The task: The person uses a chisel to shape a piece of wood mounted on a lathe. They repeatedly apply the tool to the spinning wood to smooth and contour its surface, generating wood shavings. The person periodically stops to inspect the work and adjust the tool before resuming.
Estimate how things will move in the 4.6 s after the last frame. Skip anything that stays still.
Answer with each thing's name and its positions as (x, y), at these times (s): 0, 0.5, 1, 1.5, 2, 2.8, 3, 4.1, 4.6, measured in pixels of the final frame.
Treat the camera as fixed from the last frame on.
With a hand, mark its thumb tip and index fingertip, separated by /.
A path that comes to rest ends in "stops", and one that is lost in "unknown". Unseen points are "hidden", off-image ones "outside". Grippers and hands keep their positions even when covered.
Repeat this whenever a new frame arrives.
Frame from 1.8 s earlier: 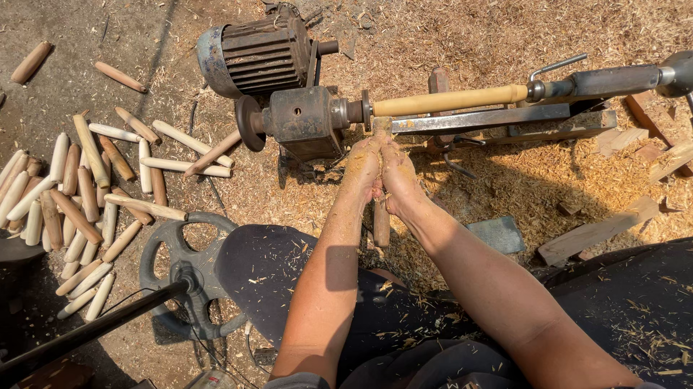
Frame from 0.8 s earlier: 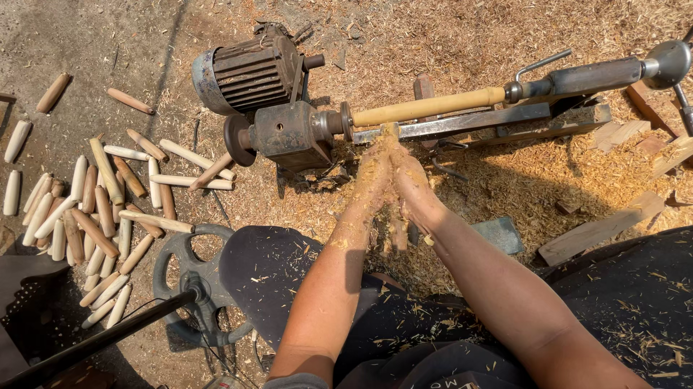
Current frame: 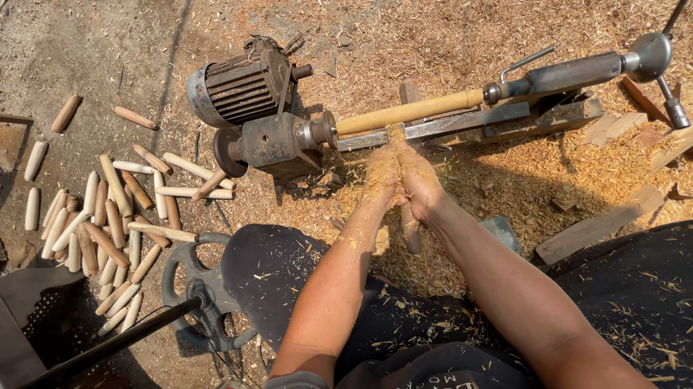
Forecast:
wood-handled chisel: (405, 199) (415, 195) (430, 190) (452, 186) (460, 185) (453, 179) (446, 178) (425, 183) (415, 185)
left hand: (394, 142)/(408, 153) (402, 135)/(416, 147) (417, 128)/(428, 142) (436, 126)/(452, 140) (445, 124)/(457, 140) (441, 122)/(453, 136) (434, 119)/(448, 133) (405, 126)/(420, 145) (397, 129)/(410, 149)
right hand: (399, 145)/(384, 153) (409, 142)/(394, 147) (427, 135)/(413, 143) (447, 131)/(434, 142) (456, 129)/(445, 142) (440, 127)/(431, 146) (436, 133)/(428, 145) (416, 138)/(406, 144) (404, 145)/(395, 141)

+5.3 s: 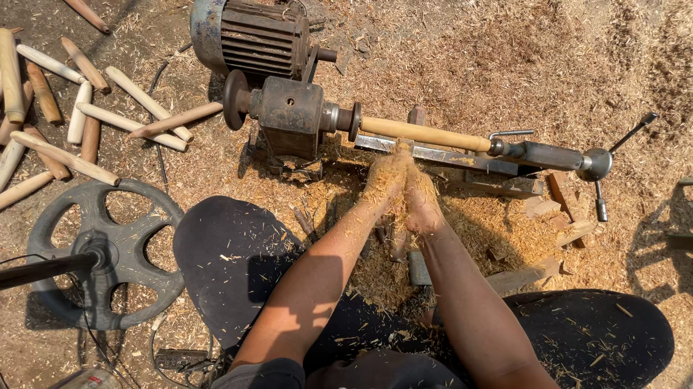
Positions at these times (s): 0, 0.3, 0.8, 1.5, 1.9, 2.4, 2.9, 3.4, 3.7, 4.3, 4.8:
wood-handled chisel: (401, 205) (392, 205) (382, 204) (357, 205) (366, 208) (377, 212) (396, 213) (464, 229) (458, 243) (405, 240) (405, 240)
left hand: (405, 148)/(409, 173) (395, 152)/(398, 171) (386, 150)/(391, 169) (371, 149)/(377, 159) (375, 162)/(377, 170) (386, 164)/(388, 173) (400, 165)/(401, 175) (456, 182)/(448, 196) (400, 193)/(383, 200) (371, 203)/(351, 216) (403, 259)/(387, 264)
right hand: (411, 163)/(390, 159) (401, 159)/(382, 158) (398, 160)/(378, 159) (372, 164)/(360, 159) (380, 164)/(363, 167) (385, 172)/(372, 173) (414, 171)/(393, 170) (470, 188)/(450, 202) (448, 211)/(446, 221) (409, 218)/(423, 226) (412, 263)/(418, 263)

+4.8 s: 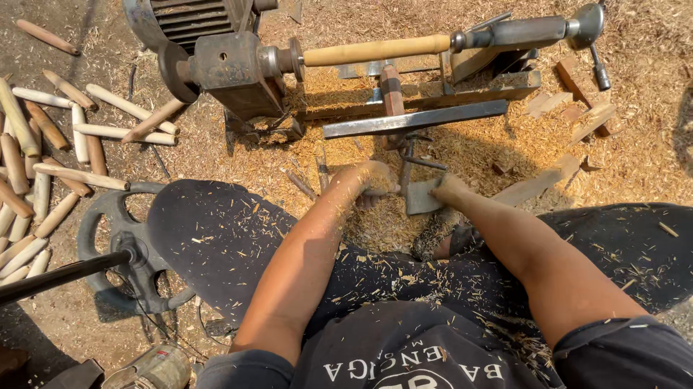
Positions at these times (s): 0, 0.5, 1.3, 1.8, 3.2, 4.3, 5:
folded sandpaper: (423, 196) (389, 111) (370, 57) (403, 56) (326, 65) (395, 63) (381, 64)
left hand: (400, 192)/(385, 201) (307, 78)/(332, 84) (336, 52)/(361, 30) (366, 58)/(388, 42) (295, 81)/(313, 57) (354, 60)/(384, 48) (350, 54)/(370, 49)
right hand: (427, 198)/(436, 197) (409, 108)/(404, 111) (384, 76)/(382, 81) (419, 73)/(414, 77) (342, 82)/(339, 86) (409, 72)/(404, 78) (400, 70)/(393, 67)

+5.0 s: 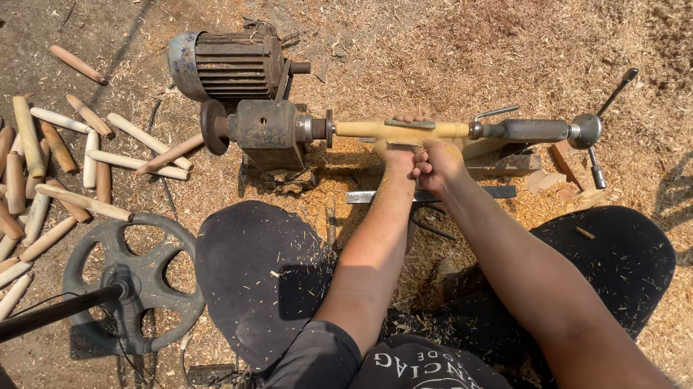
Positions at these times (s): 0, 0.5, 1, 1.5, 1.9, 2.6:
turned yellow wooden dowel: (402, 130) (402, 130) (402, 130) (402, 130) (399, 134) (396, 115)
folded sandpaper: (407, 134) (370, 131) (367, 129) (414, 136) (429, 259) (408, 272)
tailstock handwheel: (585, 131) (585, 131) (585, 131) (585, 131) (585, 131) (570, 118)
left hand: (379, 120)/(399, 120) (335, 127)/(363, 116) (335, 130)/(361, 117) (379, 128)/(420, 128) (358, 121)/(363, 121) (360, 102)/(368, 109)
right hand: (424, 142)/(419, 138) (382, 138)/(376, 138) (381, 141)/(375, 138) (435, 148)/(428, 149) (483, 237)/(498, 251) (550, 139)/(548, 132)

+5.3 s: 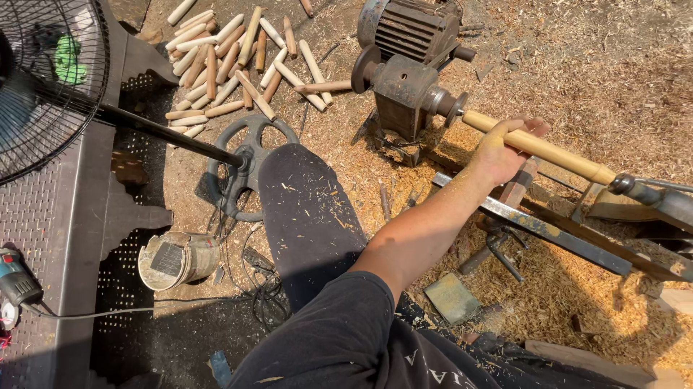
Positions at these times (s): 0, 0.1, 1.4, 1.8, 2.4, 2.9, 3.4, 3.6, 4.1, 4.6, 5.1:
turned yellow wooden dowel: (538, 147) (529, 146) (373, 92) (269, 106) stops
square wooden blank: hidden hidden outside outside (644, 302) (590, 205) (519, 151) (520, 140) (521, 140) (501, 131) (497, 128)
left hand: (516, 123)/(522, 121) (512, 123)/(517, 119) (388, 76)/(393, 84) (316, 87)/(325, 92) (402, 83)/(412, 80) (593, 195)/(584, 185) (496, 127)/(525, 129) (502, 121)/(523, 124) (517, 129)/(493, 138) (505, 123)/(475, 134) (501, 119)/(474, 124)

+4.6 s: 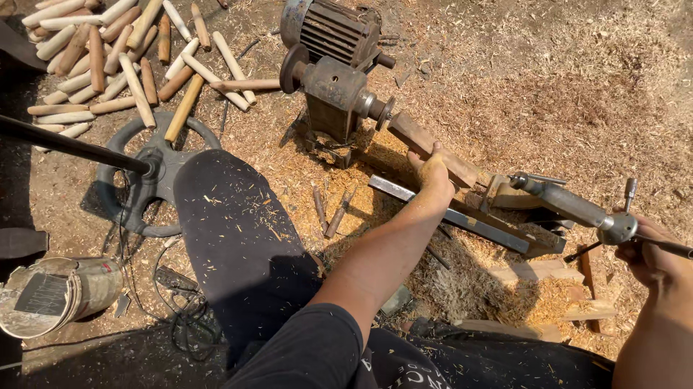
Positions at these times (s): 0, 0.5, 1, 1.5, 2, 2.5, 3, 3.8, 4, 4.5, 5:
square wooden blank: (433, 151) (430, 148) (441, 147) (461, 160) (461, 156) (457, 159) (463, 160) stops
tailstock handwheel: (618, 228) (602, 225) (610, 227) (651, 241) (689, 251) (685, 254) (667, 252) (668, 251) (661, 253) (670, 252) (680, 250)
left hand: (436, 144)/(410, 151) (433, 140)/(409, 143) (436, 141)/(423, 141) (439, 149)/(429, 153) (434, 146)/(423, 148) (436, 149)/(407, 157) (440, 150)/(417, 152) (439, 150)/(425, 150) (438, 150)/(425, 151) (440, 151)/(418, 155) (437, 152)/(423, 156)
right hand: (631, 216)/(616, 214) (620, 215)/(604, 216) (685, 224)/(677, 223) (646, 242)/(619, 258) outside/(660, 223) outside/(668, 220) outside/(649, 227) (686, 238)/(643, 232) (674, 236)/(643, 230) outside/(665, 223) outside/(689, 209)

